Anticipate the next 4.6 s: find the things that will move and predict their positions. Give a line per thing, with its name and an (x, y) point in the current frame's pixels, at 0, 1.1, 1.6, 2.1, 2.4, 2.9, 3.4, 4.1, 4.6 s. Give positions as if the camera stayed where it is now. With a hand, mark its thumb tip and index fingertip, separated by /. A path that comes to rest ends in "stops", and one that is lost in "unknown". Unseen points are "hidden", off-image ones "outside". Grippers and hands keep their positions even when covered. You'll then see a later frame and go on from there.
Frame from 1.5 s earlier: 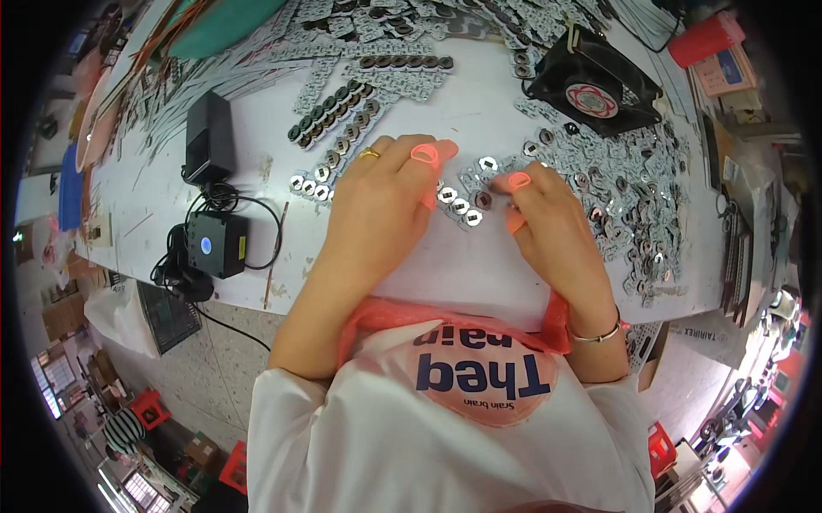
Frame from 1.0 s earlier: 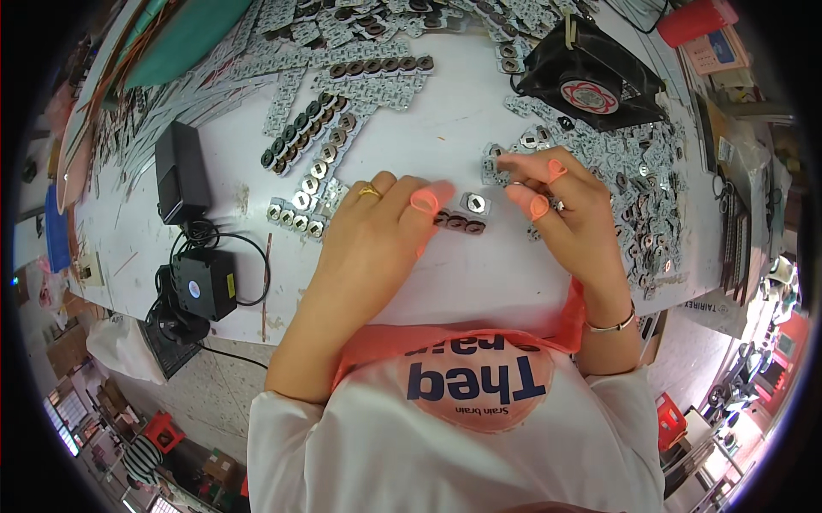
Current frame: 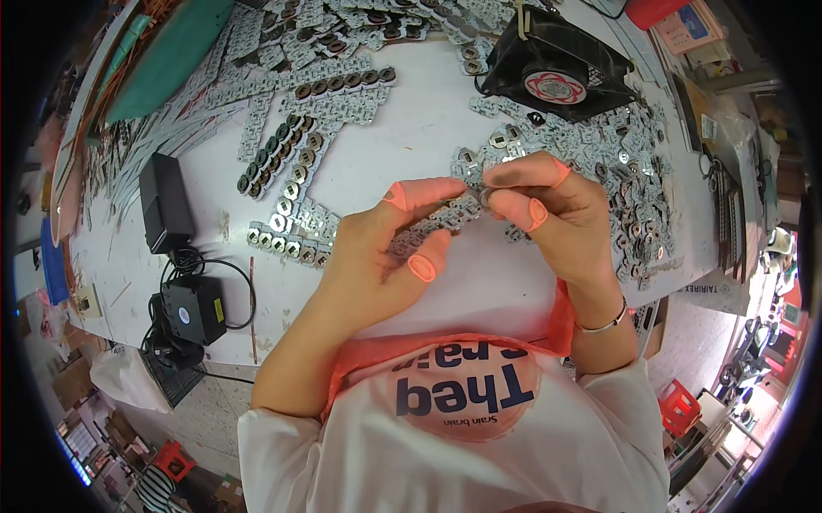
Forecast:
strip of small circuit boards: (434, 226) (424, 247) (431, 256) (446, 226) (451, 223) (429, 226) (436, 246) (453, 227) (461, 216)
left hand: (443, 236)/(452, 193) (439, 254)/(429, 235) (447, 265)/(445, 257) (440, 235)/(442, 216) (446, 231)/(447, 211) (440, 232)/(442, 202) (448, 260)/(441, 235) (447, 236)/(448, 215) (449, 238)/(453, 214)
right hand: (500, 204)/(497, 182) (471, 242)/(454, 211) (488, 232)/(491, 254) (475, 225)/(484, 226) (476, 220)/(486, 225) (503, 209)/(499, 198) (479, 247)/(480, 239) (479, 224)/(486, 227) (488, 206)/(491, 215)

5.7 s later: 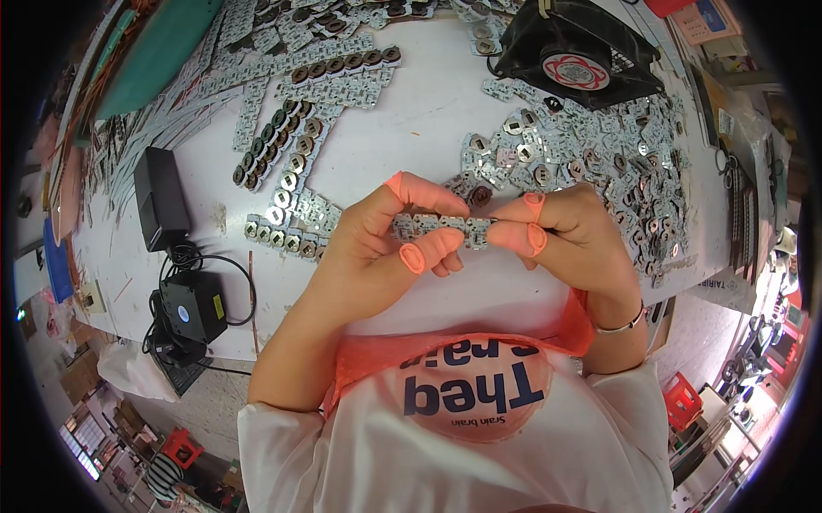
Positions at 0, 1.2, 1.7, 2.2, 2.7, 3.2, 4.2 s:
strip of small circuit boards: (443, 228) (457, 223) (455, 216) (464, 233) (507, 182) (489, 190) (479, 210)
red bubble wrap sheet: (447, 336) (447, 336) (447, 336) (447, 336) (447, 336) (427, 347) (391, 325)
left hand: (457, 237)/(454, 211) (456, 228)/(461, 210) (463, 228)/(463, 194) (443, 268)/(439, 211) (391, 416)/(379, 385) (302, 383)/(302, 366) (475, 228)/(467, 202)
right hand: (496, 234)/(493, 231) (497, 203)/(504, 219) (510, 214)/(504, 209) (501, 237)/(503, 233) (544, 187)/(531, 180) (530, 194)/(516, 188) (513, 190)/(506, 217)

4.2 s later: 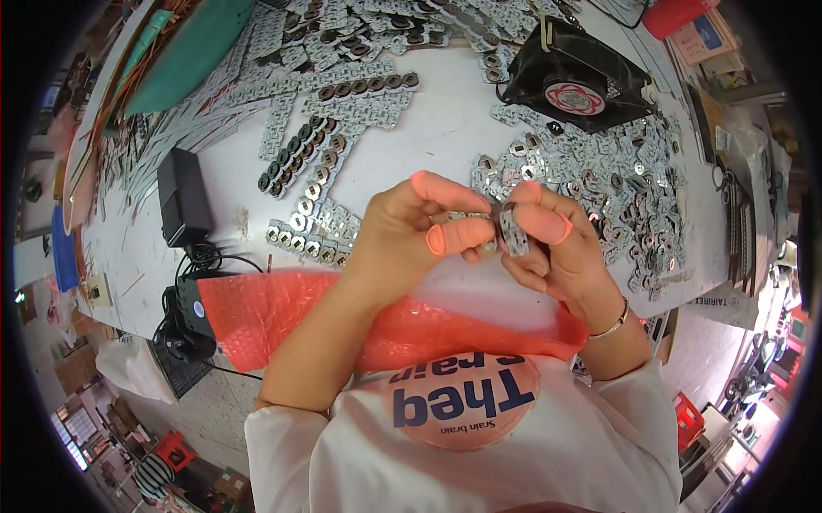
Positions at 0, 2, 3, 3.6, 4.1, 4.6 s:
strip of small circuit boards: (485, 223) (497, 229) (498, 215) (493, 228) (504, 210) hidden
left hand: (482, 239)/(475, 216) (478, 242)/(476, 212) (478, 234)/(485, 214) (477, 236)/(488, 205) (488, 231)/(482, 199) (471, 237)/(476, 196)
right hand: (516, 206)/(510, 231) (523, 210)/(514, 227) (518, 203)/(511, 209) (508, 219)/(503, 229) (519, 199)/(509, 216) (569, 175)/(561, 176)

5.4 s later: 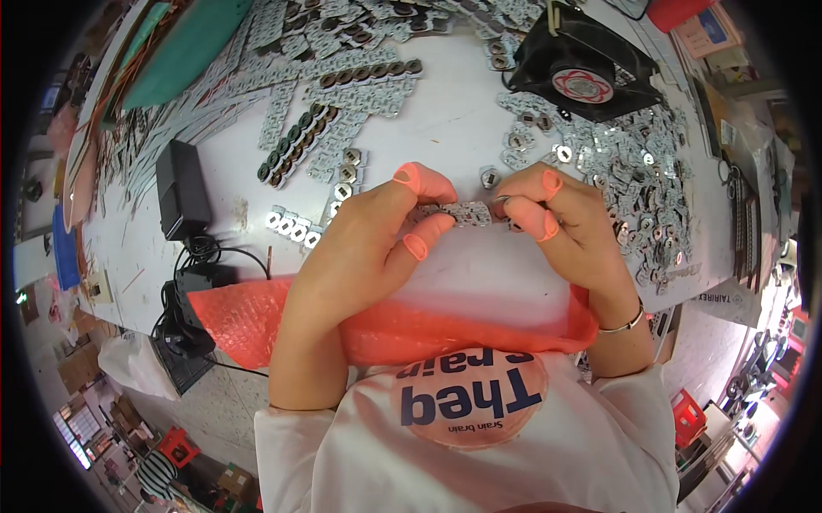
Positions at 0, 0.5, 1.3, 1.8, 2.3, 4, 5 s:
strip of small circuit boards: (452, 214) (471, 215) (487, 210) (497, 203) (465, 209) (476, 208) (490, 197)
left hand: (436, 226)/(441, 202) (464, 228)/(458, 209) (473, 221)/(479, 197) (478, 213)/(486, 191) (474, 220)/(477, 187) (479, 217)/(482, 194) (476, 215)/(490, 187)
right hand: (511, 208)/(512, 207) (503, 220)/(504, 220) (521, 204)/(521, 217) (518, 197)/(518, 213) (525, 206)/(516, 194) (524, 201)/(522, 223) (534, 198)/(528, 194)

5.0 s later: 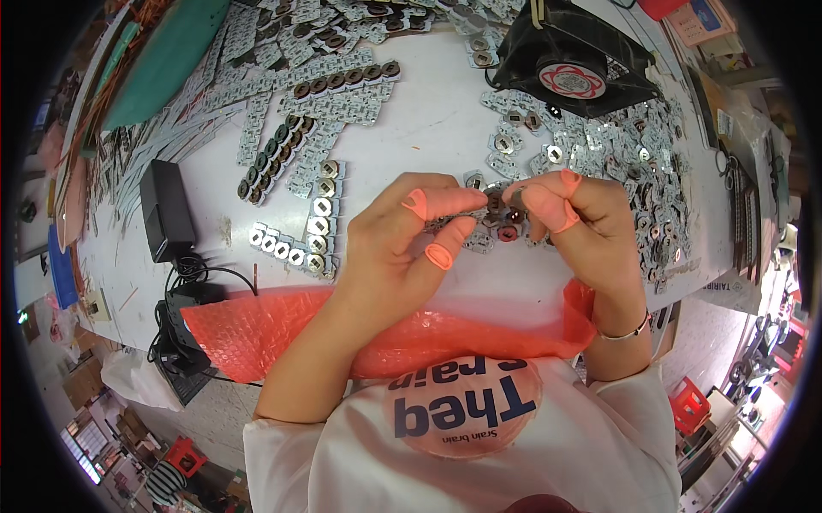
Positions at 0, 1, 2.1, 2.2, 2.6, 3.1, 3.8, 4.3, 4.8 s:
strip of small circuit boards: (473, 209) (467, 219) (492, 216) (492, 212) (463, 208) (474, 230) (487, 224) (497, 220) (494, 212)
left hand: (460, 226)/(473, 197) (470, 238)/(463, 205) (470, 230)/(474, 205) (468, 229)/(475, 207) (458, 219)/(462, 189) (462, 225)/(457, 202) (462, 238)/(464, 211) (470, 237)/(476, 217) (468, 225)/(471, 197)
right hand: (521, 205)/(515, 201) (517, 206)/(511, 224) (517, 202)/(509, 217) (518, 200)/(506, 212) (514, 210)/(503, 208) (502, 226)/(500, 236) (510, 220)/(507, 228) (516, 209)/(513, 220) (529, 214)/(534, 214)

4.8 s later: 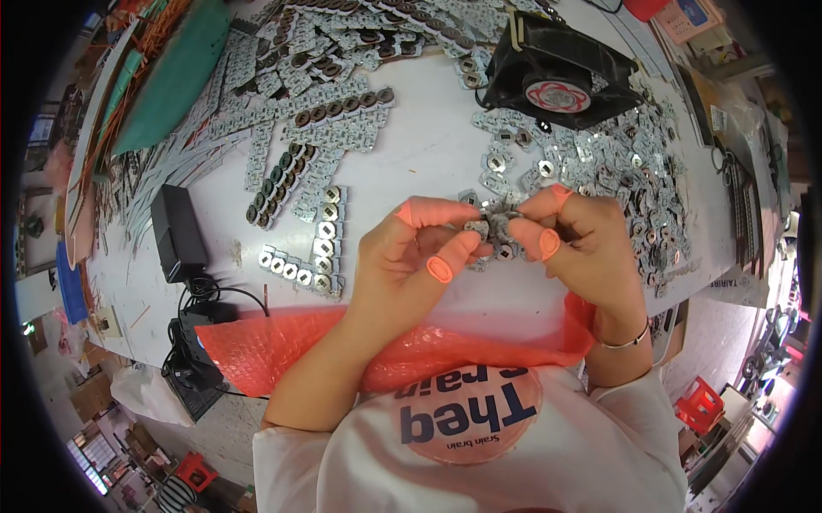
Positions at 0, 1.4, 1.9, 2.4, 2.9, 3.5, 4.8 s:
strip of small circuit boards: (488, 230) (490, 253) (498, 226) hidden hidden hidden hidden
strip of small circuit boards: (326, 239) (326, 239) (326, 239) (352, 213) (386, 181) (455, 225) (445, 258)
left hand: (464, 243)/(466, 216) (467, 252)/(478, 227) (481, 261)/(471, 224) (362, 215)/(337, 195) (374, 216)/(358, 201) (426, 239)/(431, 212) (449, 268)/(448, 252)
right hand: (523, 229)/(528, 229) (504, 238)/(505, 259) (510, 216)/(503, 235) (501, 244)/(478, 244) (488, 241)/(480, 247) (488, 244)/(494, 237) (511, 254)/(514, 256)

